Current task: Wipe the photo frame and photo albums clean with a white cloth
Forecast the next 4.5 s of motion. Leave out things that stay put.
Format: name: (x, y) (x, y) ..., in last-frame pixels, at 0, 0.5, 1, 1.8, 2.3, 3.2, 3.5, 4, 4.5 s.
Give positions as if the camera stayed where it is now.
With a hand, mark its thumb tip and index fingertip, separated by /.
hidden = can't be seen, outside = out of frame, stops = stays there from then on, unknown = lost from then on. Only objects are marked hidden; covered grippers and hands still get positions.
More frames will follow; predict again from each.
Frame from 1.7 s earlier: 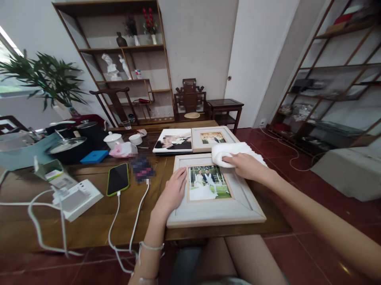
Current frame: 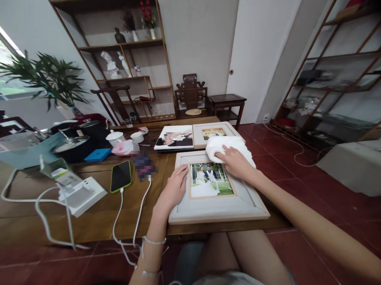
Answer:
white fluffy cloth: (229, 150) (235, 200) (221, 160) (216, 154) (226, 201) (214, 192) (242, 178) (239, 159) (244, 169)
left hand: (187, 176)/(192, 168) (186, 176)/(191, 169) (186, 176)/(191, 169) (186, 176)/(191, 169) (186, 176)/(192, 169) (180, 174)/(186, 162) (190, 179)/(193, 171) stops
right hand: (230, 163)/(216, 158) (245, 228)/(215, 220) (225, 174)/(206, 169) (219, 168)/(199, 163) (239, 228)/(207, 223) (217, 219)/(194, 214) (249, 198)/(223, 192) (241, 173)/(224, 170) (254, 188)/(229, 180)

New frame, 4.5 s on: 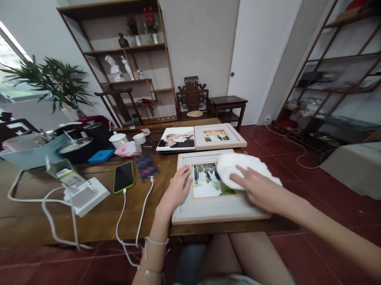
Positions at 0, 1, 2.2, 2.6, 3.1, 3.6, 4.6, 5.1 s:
white fluffy cloth: (245, 170) (242, 145) (240, 162) (259, 210) (225, 202) (232, 139) (232, 147) (250, 190)
right hand: (255, 189)/(231, 181) (245, 160)/(228, 160) (244, 176)/(226, 172) (267, 244)/(235, 228) (221, 228)/(201, 221) (240, 154)/(227, 145) (240, 158)/(224, 157) (259, 214)/(231, 207)

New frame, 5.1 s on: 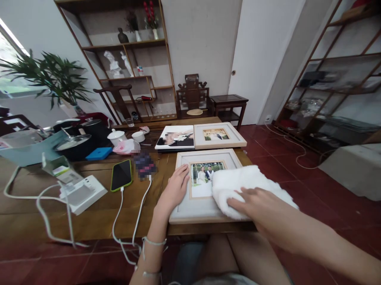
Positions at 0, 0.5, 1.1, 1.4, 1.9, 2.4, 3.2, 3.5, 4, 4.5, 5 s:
white fluffy cloth: (249, 190) (232, 158) (242, 184) (227, 153) (239, 205) (221, 154) (221, 164) (219, 167) (224, 174) (225, 191) (222, 166)
right hand: (258, 214)/(230, 207) (235, 171)/(220, 166) (258, 210)/(225, 201) (232, 166)/(214, 161) (254, 232)/(222, 230) (224, 167)/(206, 161) (223, 182)/(203, 173) (221, 186)/(200, 180) (226, 193)/(203, 186) (228, 217)/(201, 207) (225, 185)/(204, 176)

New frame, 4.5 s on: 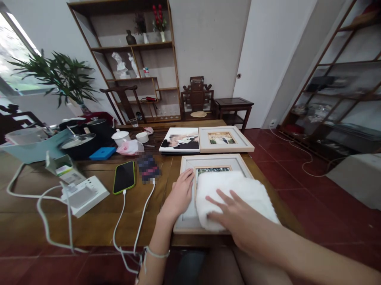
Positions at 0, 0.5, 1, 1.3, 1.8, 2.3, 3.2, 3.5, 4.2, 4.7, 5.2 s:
white fluffy cloth: (233, 199) (230, 172) (219, 188) (239, 182) (211, 165) (240, 202) (269, 208) (251, 181) (252, 210) (237, 156) (253, 219)
left hand: (192, 182)/(197, 174) (192, 182)/(197, 174) (187, 182)/(193, 168) (192, 181)/(197, 170) (192, 176)/(188, 161) (199, 184)/(199, 172) unknown
right hand: (237, 229)/(207, 215) (233, 193)/(211, 182) (220, 216)/(196, 206) (241, 206)/(217, 193) (202, 185)/(189, 177) (242, 231)/(216, 223) (282, 234)/(248, 227) (262, 203)/(236, 193) (281, 239)/(248, 237) (244, 169)/(225, 163) (268, 254)/(233, 246)

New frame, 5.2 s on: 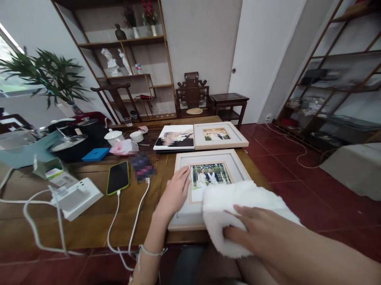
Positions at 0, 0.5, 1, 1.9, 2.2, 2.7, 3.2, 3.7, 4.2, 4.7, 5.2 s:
white fluffy cloth: (246, 214) (228, 152) (240, 212) (243, 201) (229, 196) (225, 158) (237, 211) (218, 164) (228, 196) (195, 153) (239, 151)
right hand: (260, 247)/(226, 241) (232, 161)/(215, 159) (249, 246)/(219, 235) (243, 233)/(218, 223) (239, 223)/(211, 216) (230, 171)/(209, 168) (239, 244)/(214, 237) (219, 179)/(198, 175) (235, 225)/(207, 216) (199, 164)/(185, 163) (243, 162)/(225, 162)

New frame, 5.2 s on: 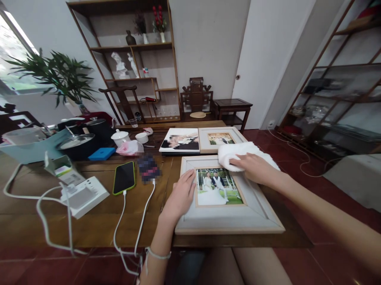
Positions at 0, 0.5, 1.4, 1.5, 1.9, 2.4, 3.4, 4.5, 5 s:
white fluffy cloth: (245, 156) (281, 205) (260, 206) (267, 196) (213, 158) (217, 195) (214, 159) (253, 203) (236, 158)
left hand: (195, 183)/(198, 173) (196, 183)/(198, 173) (196, 183)/(198, 173) (196, 183)/(198, 173) (186, 179)/(189, 165) (188, 175)/(190, 165) (197, 187)/(202, 180) (199, 186)/(199, 173) (199, 187)/(199, 174)
right hand: (249, 167)/(231, 166) (286, 231)/(247, 215) (265, 235)/(237, 227) (276, 216)/(243, 208) (210, 168)/(197, 168) (208, 221)/(198, 219) (222, 171)/(205, 171) (271, 227)/(235, 220) (238, 171)/(221, 165)

